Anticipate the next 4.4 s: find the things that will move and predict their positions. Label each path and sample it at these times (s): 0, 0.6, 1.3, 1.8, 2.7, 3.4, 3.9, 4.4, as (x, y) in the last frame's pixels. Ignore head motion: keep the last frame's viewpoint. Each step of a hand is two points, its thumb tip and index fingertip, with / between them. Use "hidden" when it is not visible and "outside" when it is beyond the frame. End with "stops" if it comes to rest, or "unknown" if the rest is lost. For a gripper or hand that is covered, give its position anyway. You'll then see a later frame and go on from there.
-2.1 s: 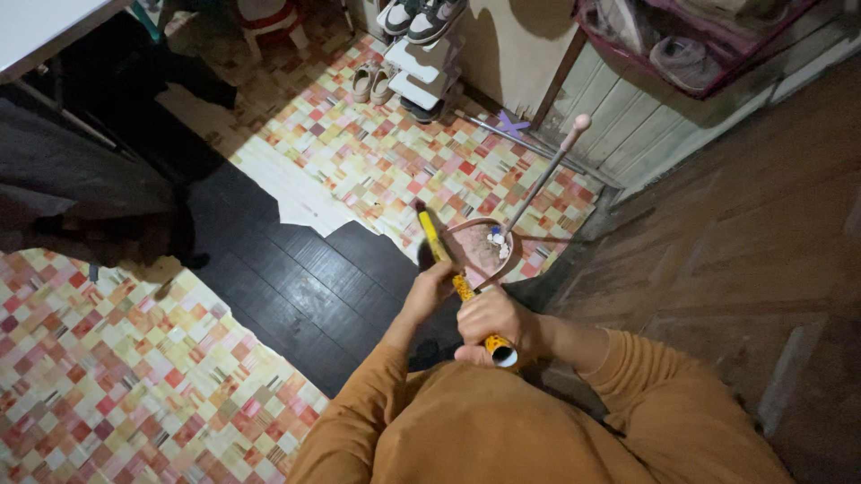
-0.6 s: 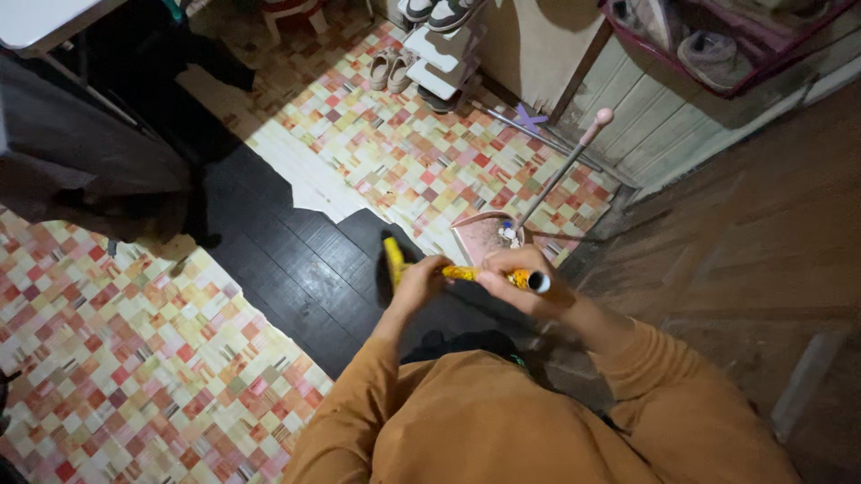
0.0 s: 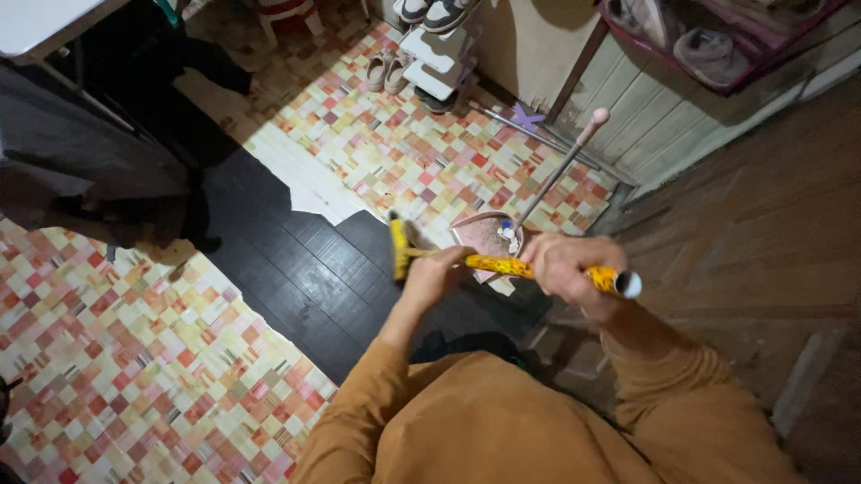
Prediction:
yellow broom: (464, 261) (398, 297) (474, 263) (424, 272) (459, 267) (438, 255) (406, 297) (434, 276)
left hand: (463, 267)/(469, 252) (402, 302)/(399, 289) (472, 273)/(479, 256) (425, 282)/(424, 266) (456, 273)/(460, 259) (433, 266)/(439, 248) (409, 300)/(409, 292) (435, 284)/(435, 271)
right hand: (554, 273)/(568, 292) (449, 281)/(459, 298) (492, 309)/(515, 319) (526, 236)/(544, 260) (478, 288)/(502, 298) (543, 240)/(558, 265) (460, 256)/(472, 273) (466, 283)/(486, 295)

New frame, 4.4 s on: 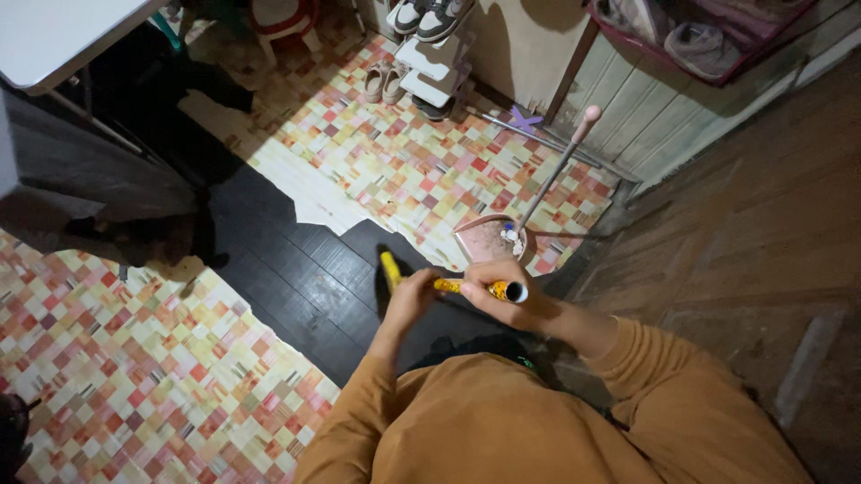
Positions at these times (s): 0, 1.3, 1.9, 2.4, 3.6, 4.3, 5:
yellow broom: (436, 284) (408, 304) (465, 271) (454, 249) (410, 246) (406, 248) (432, 249)
pink long-handled dustpan: (490, 241) (490, 241) (490, 241) (490, 241) (484, 231) (468, 211) (475, 219)
left hand: (439, 291)/(439, 278) (411, 310)/(408, 299) (463, 276)/(469, 260) (451, 261)/(457, 249) (414, 254)/(413, 237) (406, 254)/(407, 241) (437, 257)/(434, 243)
right hand: (466, 290)/(486, 302) (457, 281)/(466, 296) (461, 337)/(487, 334) (521, 258)/(528, 259) (550, 117)/(555, 105) (525, 114)/(529, 105) (516, 223)/(495, 172)

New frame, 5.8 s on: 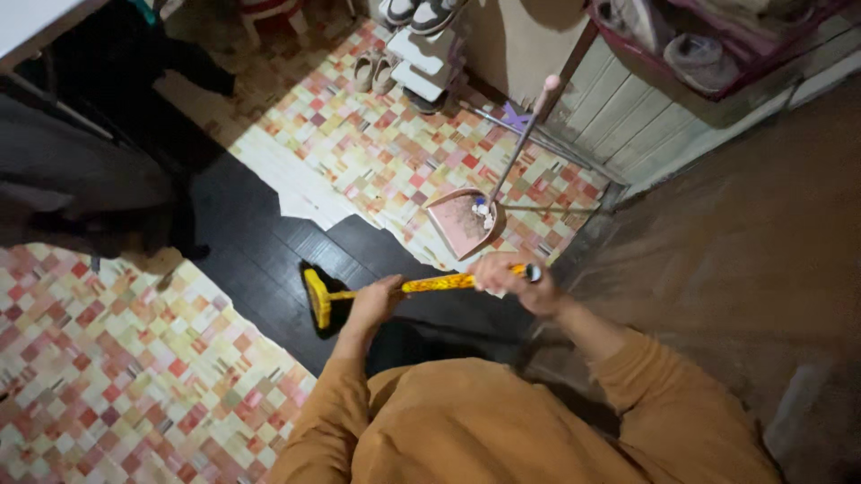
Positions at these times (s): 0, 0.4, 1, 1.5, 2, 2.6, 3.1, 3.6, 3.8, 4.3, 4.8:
yellow broom: (404, 288) (370, 305) (434, 275) (375, 337) (441, 283) (396, 288) (387, 314) (447, 286) (442, 285) (373, 309) (430, 286)
left hand: (407, 296)/(405, 284) (375, 307)/(374, 296) (437, 282)/(438, 269) (383, 333)/(380, 325) (439, 288)/(444, 273) (399, 296)/(399, 280) (391, 316)/(393, 307) (449, 286)/(452, 272) (441, 283)/(447, 271) (379, 308)/(377, 297) (435, 290)/(436, 276)
right hand: (499, 277)/(501, 293) (444, 300)/(455, 309) (533, 271)/(536, 290) (434, 318)/(440, 325) (482, 308)/(499, 316) (500, 278)/(496, 296) (449, 290)/(448, 297) (514, 323)/(519, 330) (550, 350)/(548, 341) (446, 266)/(457, 284) (481, 270)/(495, 289)

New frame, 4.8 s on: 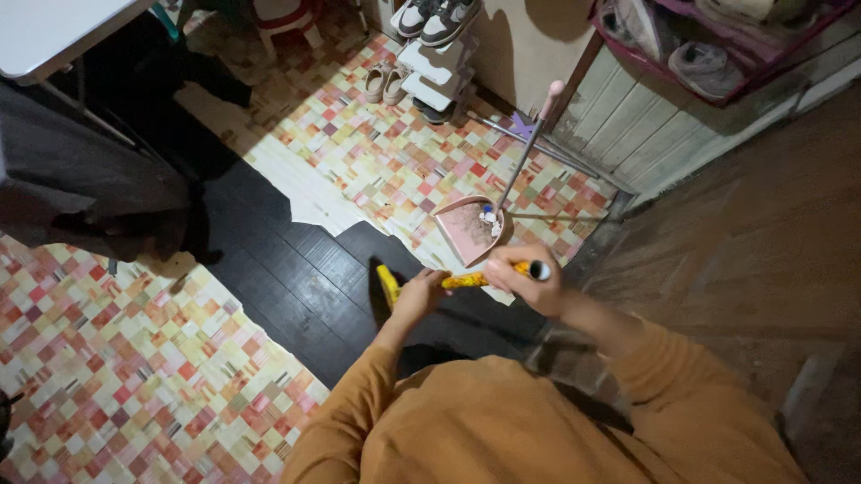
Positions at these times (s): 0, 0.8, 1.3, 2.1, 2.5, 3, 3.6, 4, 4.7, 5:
yellow broom: (443, 284) (384, 303) (432, 298) (417, 286) (373, 327) (466, 289) (475, 281) (404, 298) (451, 280) (461, 268)
left hand: (447, 290)/(448, 276) (391, 311)/(389, 299) (438, 306)/(435, 293) (416, 295)/(417, 281) (377, 327)/(378, 317) (471, 302)/(466, 285) (470, 285)/(476, 272) (407, 305)/(405, 293) (452, 287)/(455, 271) (458, 275)/(465, 257)
right hand: (496, 264)/(509, 284) (470, 268)/(471, 283) (487, 286)/(502, 302) (498, 300)/(484, 289) (437, 321)/(428, 322) (529, 305)/(521, 307) (551, 341)/(539, 340) (484, 274)/(476, 275) (493, 300)/(484, 304) (494, 315)/(483, 315)

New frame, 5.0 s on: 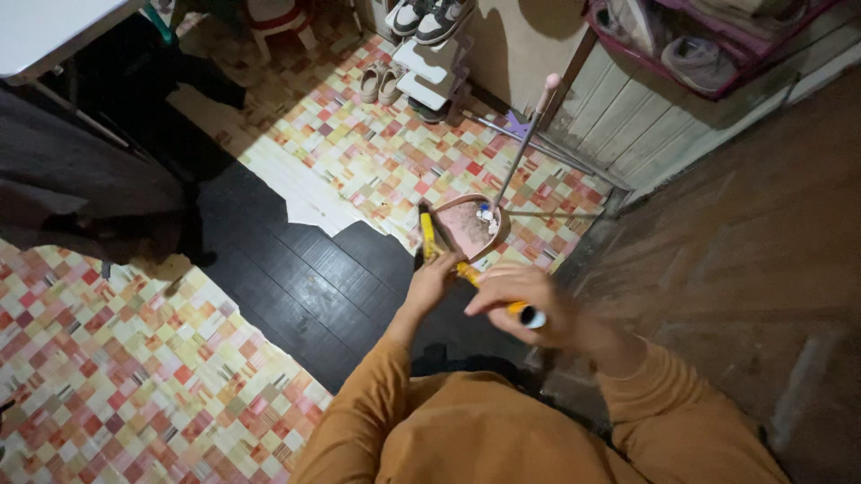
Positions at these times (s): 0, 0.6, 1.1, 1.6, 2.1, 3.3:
yellow broom: (457, 266) (367, 320) (430, 295) (471, 261) (388, 302) (471, 262)
left hand: (455, 274)/(462, 256) (374, 325)/(372, 314) (431, 300)/(434, 286) (464, 268)/(473, 250) (385, 312)/(382, 303) (466, 269)/(470, 254)
right hand: (491, 310)/(480, 310) (438, 302)/(429, 304) (470, 322)/(460, 327) (524, 318)/(507, 316) (458, 276)/(450, 273) (499, 306)/(493, 294)

